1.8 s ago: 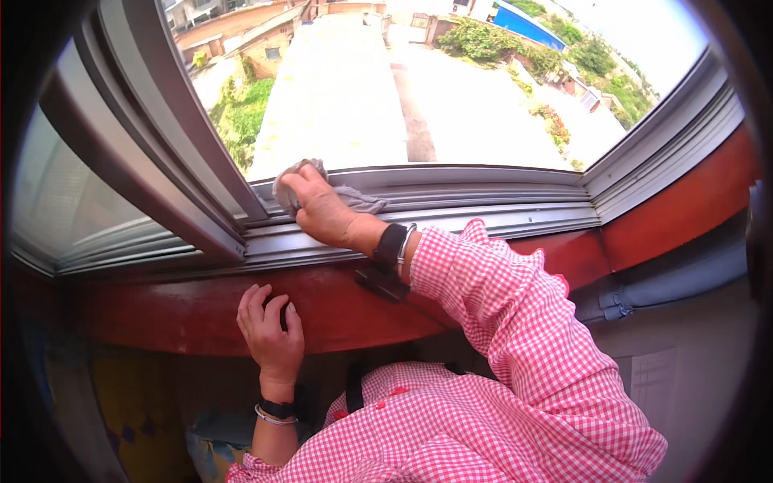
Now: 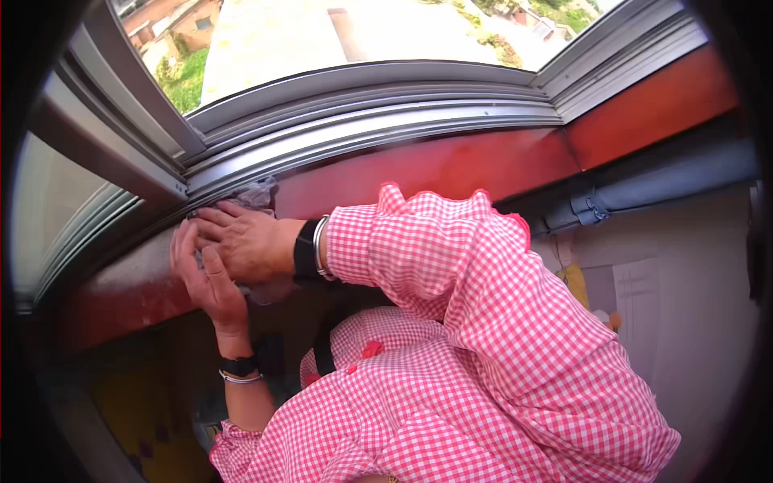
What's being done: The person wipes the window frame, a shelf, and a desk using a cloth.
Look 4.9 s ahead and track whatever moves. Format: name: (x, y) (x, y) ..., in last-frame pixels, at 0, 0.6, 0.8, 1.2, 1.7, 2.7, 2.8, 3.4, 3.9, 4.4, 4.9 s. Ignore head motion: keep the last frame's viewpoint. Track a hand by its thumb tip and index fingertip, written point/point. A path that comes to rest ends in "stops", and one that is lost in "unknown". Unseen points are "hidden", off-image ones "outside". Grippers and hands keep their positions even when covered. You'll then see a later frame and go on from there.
grey cleaning cloth: (257, 223) (475, 165) (526, 155) (533, 155) (513, 189) (615, 106) (605, 112) (564, 136) (554, 151) (542, 145) (541, 144)
left hand: (220, 247)/(206, 221) (195, 243)/(184, 234) (193, 244)/(182, 237) (185, 244)/(177, 245) (288, 209)/(275, 188) (410, 220)/(410, 195) (410, 220)/(409, 196) (408, 216)/(409, 194) (408, 214)/(408, 194) (404, 210)/(404, 190) (403, 209)/(403, 190)
right hand: (227, 268)/(206, 237) (474, 164)/(477, 139) (529, 144)/(537, 131) (540, 142)/(544, 133) (513, 185)/(513, 181) (617, 103)/(619, 89) (606, 113)/(607, 98) (557, 144)/(555, 141) (552, 149)/(551, 143) (542, 141)/(539, 136) (540, 135)/(540, 132)

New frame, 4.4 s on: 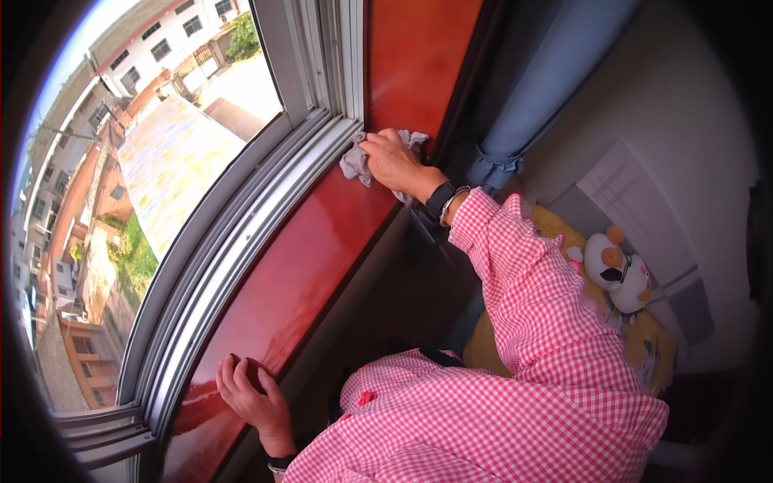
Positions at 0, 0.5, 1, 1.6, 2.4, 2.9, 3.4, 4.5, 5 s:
grey cleaning cloth: (377, 159) (376, 159) (383, 166) (398, 171) outside (418, 159) (370, 224) (329, 267) (416, 167)
left hand: (258, 373)/(242, 362) (256, 373)/(243, 362) (253, 370)/(240, 361) (257, 358)/(243, 351) (256, 365)/(241, 357) (257, 384)/(236, 367) (267, 392)/(251, 366) (219, 432)/(198, 416) (234, 422)/(212, 412)
right hand: (371, 158)/(367, 152) (366, 153)/(367, 145) (378, 163)/(365, 153) (397, 152)/(387, 153) unknown

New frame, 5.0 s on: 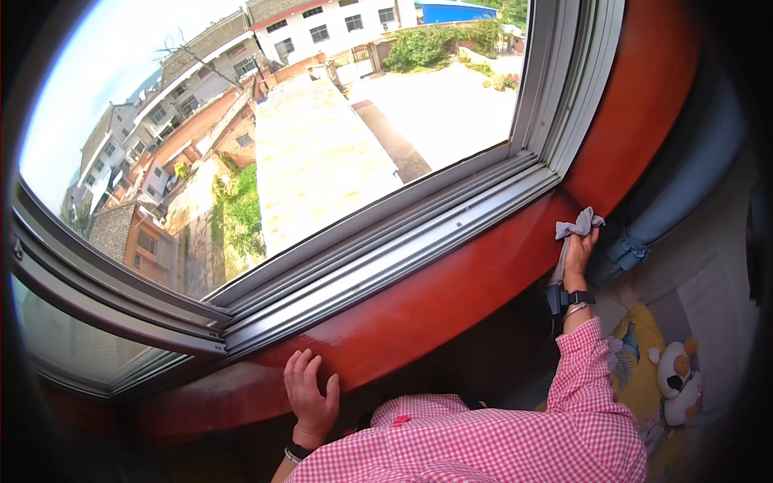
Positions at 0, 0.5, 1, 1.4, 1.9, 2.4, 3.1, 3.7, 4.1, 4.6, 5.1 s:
grey cleaning cloth: (577, 229) (557, 249) (444, 322) (383, 355) (341, 367) (324, 361) (483, 298) (479, 296) (447, 310) (371, 342) (320, 351)
left hand: (335, 378)/(319, 360) (345, 376)/(329, 357) (354, 381)/(342, 361) (349, 384)/(336, 364) (292, 392)/(279, 372) (277, 386)/(267, 370) (288, 378)/(278, 368) unknown
right hand: (575, 228)/(586, 214) (555, 244)/(575, 229) (429, 329)/(457, 302) (369, 372)/(374, 348) (323, 390)/(303, 374) (306, 400)/(284, 388) (485, 330)/(450, 308) (472, 331)/(437, 311) (438, 346)/(409, 321) (358, 376)/(329, 355) (310, 402)/(284, 383)

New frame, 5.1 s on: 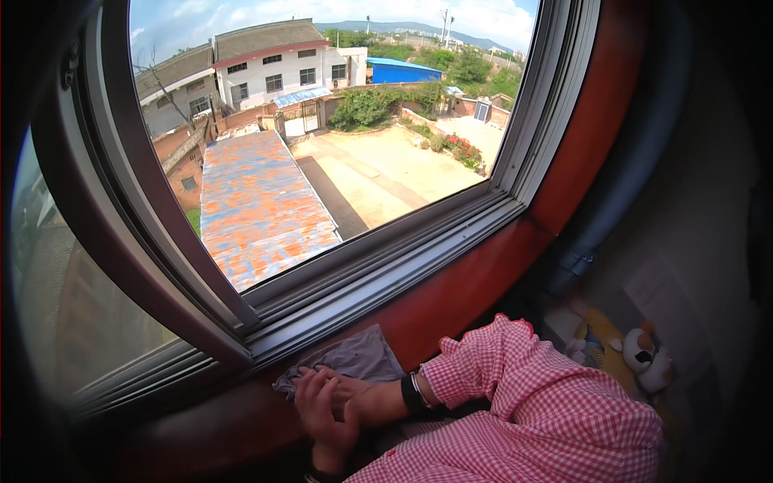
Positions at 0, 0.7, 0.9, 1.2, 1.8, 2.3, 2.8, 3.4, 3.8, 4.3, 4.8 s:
grey cleaning cloth: (344, 363) (337, 364) (334, 367) (334, 364) (332, 391) (329, 387) (331, 390) (292, 398) (319, 386) (336, 386) (222, 447)
left hand: (348, 400)/(333, 383) (337, 407)/(326, 392) (338, 435)/(331, 422) (352, 448)/(349, 437) (354, 428)/(340, 419) (352, 414)/(334, 405) (346, 379)/(317, 371) (298, 377)/(260, 378) (341, 366)/(302, 368) (351, 382)/(314, 379) (219, 439)/(194, 455)
right hand: (338, 421)/(307, 404) (329, 420)/(300, 406) (321, 409)/(293, 392) (311, 401)/(287, 375) (334, 405)/(295, 393) (349, 387)/(323, 378) (381, 378)/(359, 371) (431, 340)/(419, 329) (429, 340)/(419, 329) (435, 339)/(422, 330) (436, 338)/(424, 331)

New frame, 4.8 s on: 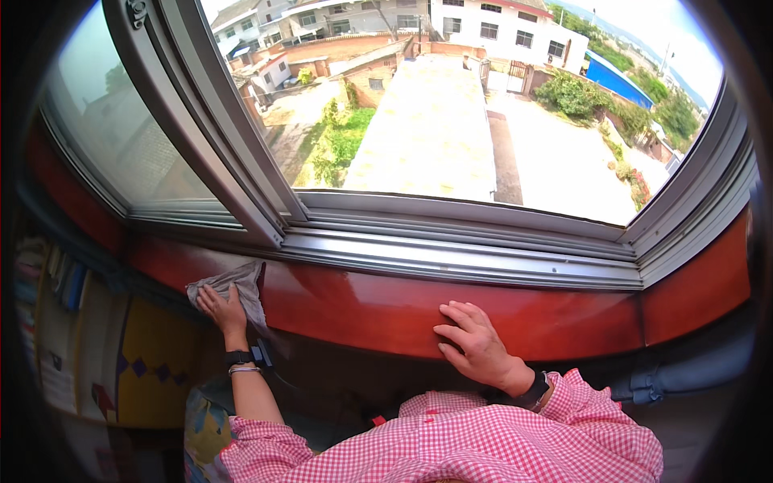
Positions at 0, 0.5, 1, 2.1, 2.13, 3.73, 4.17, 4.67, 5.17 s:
grey cleaning cloth: (232, 292) (234, 292) (331, 321) (246, 287) (246, 287) (170, 258) (153, 257) stops
left hand: (233, 285)/(207, 283) (230, 292)/(226, 297) (337, 326)/(302, 327) (240, 278)/(226, 289) (239, 276)/(225, 287) (165, 249)/(157, 261) (145, 249)/(144, 256) stops
right hand: (445, 344)/(440, 329) (441, 343)/(438, 328) (443, 341)/(439, 325) (426, 346)/(417, 328) (420, 350)/(411, 332) (219, 308)/(209, 288) (179, 293)/(175, 276) (170, 289)/(166, 272) (160, 290)/(155, 273)

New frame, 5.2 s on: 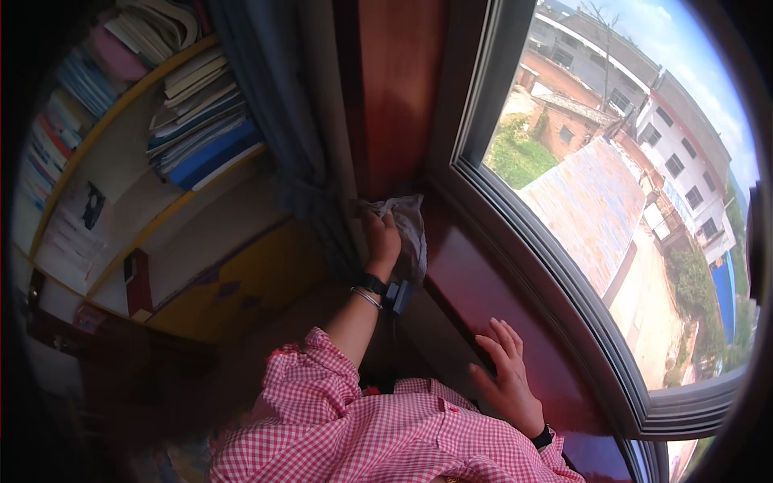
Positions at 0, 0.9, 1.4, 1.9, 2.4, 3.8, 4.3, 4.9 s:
grey cleaning cloth: (400, 227) (203, 272) (138, 263) (149, 227) (144, 214) (184, 165) (188, 180) (130, 251)
left hand: (389, 211)/(373, 203) (167, 284)/(182, 250) (107, 261)/(119, 238) (159, 219)/(149, 212) (155, 209)/(147, 205) (195, 170)/(192, 157) (204, 179)/(203, 165) (136, 255)/(131, 240)
right hand: (475, 370)/(480, 340) (345, 337)/(324, 312) (293, 323)/(273, 301) (271, 261)/(256, 245) (252, 248)/(242, 238) (248, 269)/(244, 256) (255, 257)/(250, 248) (232, 263)/(224, 257)

